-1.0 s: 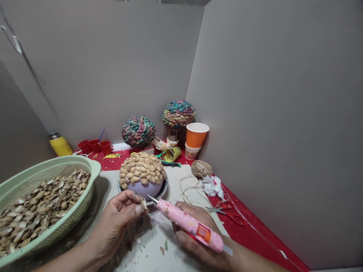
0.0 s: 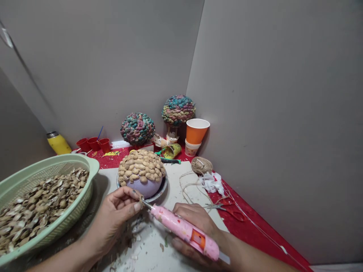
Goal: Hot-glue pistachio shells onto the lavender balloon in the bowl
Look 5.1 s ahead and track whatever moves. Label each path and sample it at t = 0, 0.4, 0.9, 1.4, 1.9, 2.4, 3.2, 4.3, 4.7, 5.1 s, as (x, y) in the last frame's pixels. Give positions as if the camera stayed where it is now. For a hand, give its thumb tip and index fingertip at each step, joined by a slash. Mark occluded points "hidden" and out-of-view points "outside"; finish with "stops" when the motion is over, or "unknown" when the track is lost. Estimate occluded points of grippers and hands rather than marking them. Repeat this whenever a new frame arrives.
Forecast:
left hand: (142, 205)/(136, 201) (144, 205)/(137, 201) (145, 206)/(135, 199) (143, 205)/(134, 198) (143, 205)/(134, 197) (140, 202)/(132, 194) (137, 200)/(128, 192) (142, 203)/(134, 196) (141, 203)/(133, 195) (138, 200)/(129, 192)

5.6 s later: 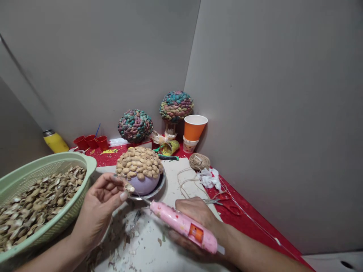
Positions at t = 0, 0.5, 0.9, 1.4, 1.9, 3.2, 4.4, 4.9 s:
pink hot glue gun: (182, 225) (159, 247) (145, 230) stops
pistachio shell: (129, 189) (123, 183) (115, 180) (116, 181) (125, 184) (136, 170) stops
left hand: (127, 191)/(118, 184) (123, 188)/(115, 185) (114, 186)/(106, 184) (111, 189)/(106, 186) (121, 192)/(125, 187) (135, 176)/(138, 174) (135, 176)/(139, 173) (135, 179)/(139, 175)
right hand: (166, 232)/(182, 234) (173, 271)/(167, 244) (155, 201)/(148, 177) (138, 170)/(132, 149) (141, 161)/(138, 142) (141, 158)/(138, 147) stops

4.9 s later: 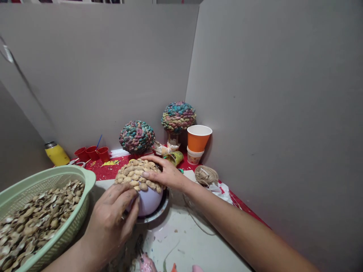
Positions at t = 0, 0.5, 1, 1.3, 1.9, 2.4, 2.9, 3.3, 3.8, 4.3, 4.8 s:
lavender balloon partly covered with shells: (141, 187) (141, 189) (132, 193) (132, 194) (134, 194) (139, 192) stops
left hand: (135, 199)/(140, 195) (122, 178)/(124, 165) (128, 179)/(131, 167) (130, 180)/(132, 167) (131, 181)/(132, 168) (127, 181)/(129, 167) (134, 192)/(126, 169) (134, 191)/(128, 169) (134, 191)/(129, 170) (134, 189)/(129, 170) (110, 182)/(113, 169)
right hand: (142, 175)/(140, 161) (143, 175)/(142, 162) (142, 193)/(132, 195) (140, 196)/(131, 201) (141, 197)/(134, 201) (145, 184)/(140, 180) (144, 171)/(138, 160) stops

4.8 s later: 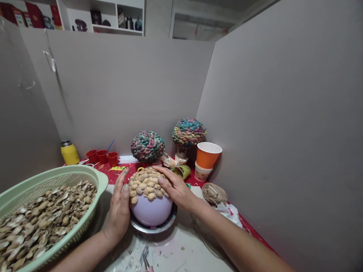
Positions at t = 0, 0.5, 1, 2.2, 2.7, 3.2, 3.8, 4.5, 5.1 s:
pink hot glue gun: (149, 267) (149, 267) (149, 267) hidden (222, 225) (198, 230) (196, 238) (196, 230) (192, 235)
left hand: (125, 185)/(126, 173) (127, 187)/(130, 178) (128, 189)/(130, 178) (128, 190)/(132, 178) (127, 191)/(129, 177) (142, 212)/(140, 202) (142, 204)/(141, 203) (160, 233)/(161, 236) (171, 226)/(163, 237)

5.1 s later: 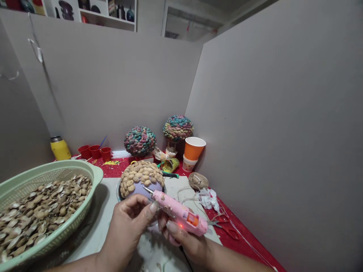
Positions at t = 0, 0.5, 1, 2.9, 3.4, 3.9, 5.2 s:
pink hot glue gun: (178, 212) (199, 202) (196, 203) (173, 220) (178, 214) (178, 212) (185, 201)
left hand: (161, 204)/(154, 214) (162, 209)/(160, 216) (166, 233)/(162, 243) (157, 213)/(161, 211) (148, 205)/(154, 205) (149, 209)/(158, 209) (154, 198)/(154, 201)
right hand: (169, 225)/(169, 237) (187, 211)/(175, 217) (184, 212)/(173, 218) (162, 228)/(168, 233) (169, 226)/(178, 231) (173, 226)/(175, 240) (180, 209)/(169, 223)

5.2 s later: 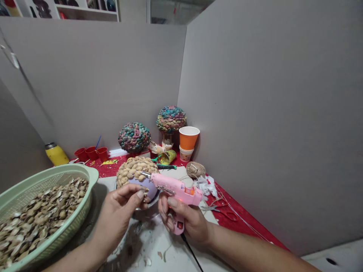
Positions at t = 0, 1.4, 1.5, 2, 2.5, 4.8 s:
pink hot glue gun: (176, 192) (178, 192) (178, 192) (179, 191) (175, 194) (184, 203)
left hand: (146, 193)/(146, 196) (162, 217)/(145, 217) (165, 219)/(149, 216) (158, 204)/(157, 211) (155, 201)/(148, 202) (151, 203)/(150, 205)
right hand: (171, 200)/(163, 215) (169, 201)/(163, 216) (169, 201)/(164, 216) (170, 199)/(164, 215) (159, 205)/(156, 211) (161, 210)/(157, 215)

